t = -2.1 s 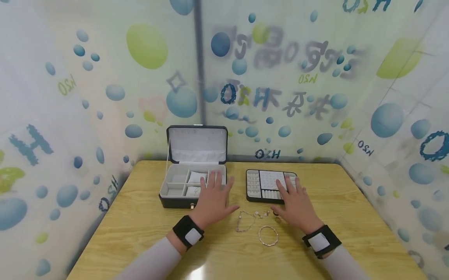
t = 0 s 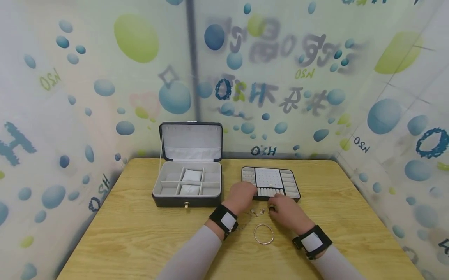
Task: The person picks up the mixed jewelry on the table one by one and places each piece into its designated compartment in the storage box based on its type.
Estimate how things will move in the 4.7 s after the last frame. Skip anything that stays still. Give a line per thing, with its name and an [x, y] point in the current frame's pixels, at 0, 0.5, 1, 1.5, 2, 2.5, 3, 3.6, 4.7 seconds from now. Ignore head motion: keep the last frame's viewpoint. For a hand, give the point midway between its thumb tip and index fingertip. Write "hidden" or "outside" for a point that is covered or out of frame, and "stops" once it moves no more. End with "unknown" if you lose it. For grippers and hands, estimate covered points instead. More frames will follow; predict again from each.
dark ring: [272, 208] [271, 209] [271, 206] [272, 202] [279, 191] [281, 186] [277, 191] stops
right hand: [266, 209] [266, 211] [266, 209] [268, 206] [274, 194] [277, 188] [273, 193] stops

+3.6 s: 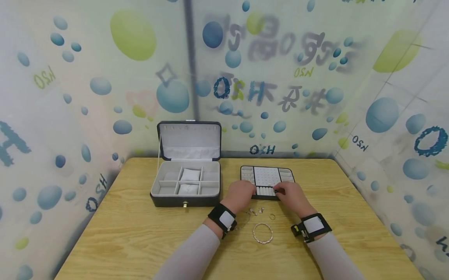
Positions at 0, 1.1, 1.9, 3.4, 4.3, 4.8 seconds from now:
right hand: [272, 192] [271, 192] [271, 192] [271, 191] [270, 202] [268, 215]

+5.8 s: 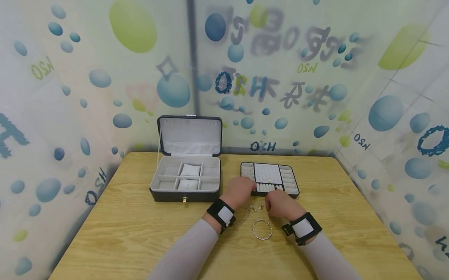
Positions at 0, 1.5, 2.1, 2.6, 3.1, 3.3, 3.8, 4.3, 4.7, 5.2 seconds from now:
thin silver ring: hidden [270, 209] [271, 207] [279, 193] [282, 186] stops
right hand: [267, 213] [268, 213] [270, 209] [277, 195] [278, 188] stops

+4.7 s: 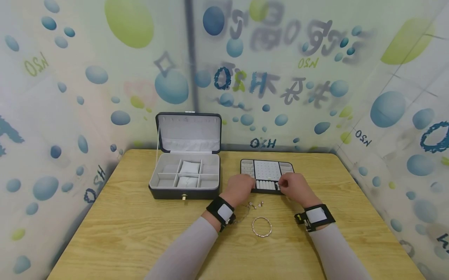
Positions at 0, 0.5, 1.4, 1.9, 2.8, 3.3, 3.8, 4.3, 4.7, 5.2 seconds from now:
right hand: [277, 187] [276, 186] [276, 185] [276, 184] [277, 185] [277, 186] [277, 186] [277, 184] [272, 186] [262, 195]

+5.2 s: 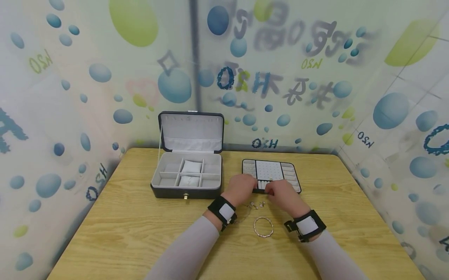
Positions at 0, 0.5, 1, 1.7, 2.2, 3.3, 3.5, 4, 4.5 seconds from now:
small silver stud earring: [262, 204] [262, 204] [262, 203] [265, 202] [265, 201] [264, 197] [265, 195] [274, 184] [283, 177]
right hand: [264, 195] [258, 200] [258, 203] [262, 202] [262, 202] [262, 199] [262, 196] [270, 187] [280, 178]

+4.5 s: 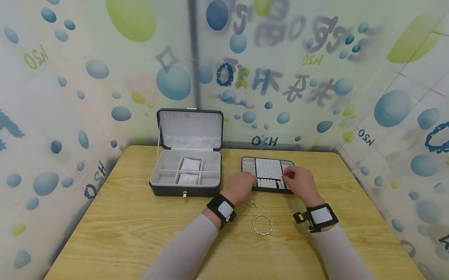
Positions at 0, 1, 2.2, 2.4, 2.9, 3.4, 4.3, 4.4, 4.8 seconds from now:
small silver stud earring: [283, 175] [282, 171] [278, 171] [277, 172] stops

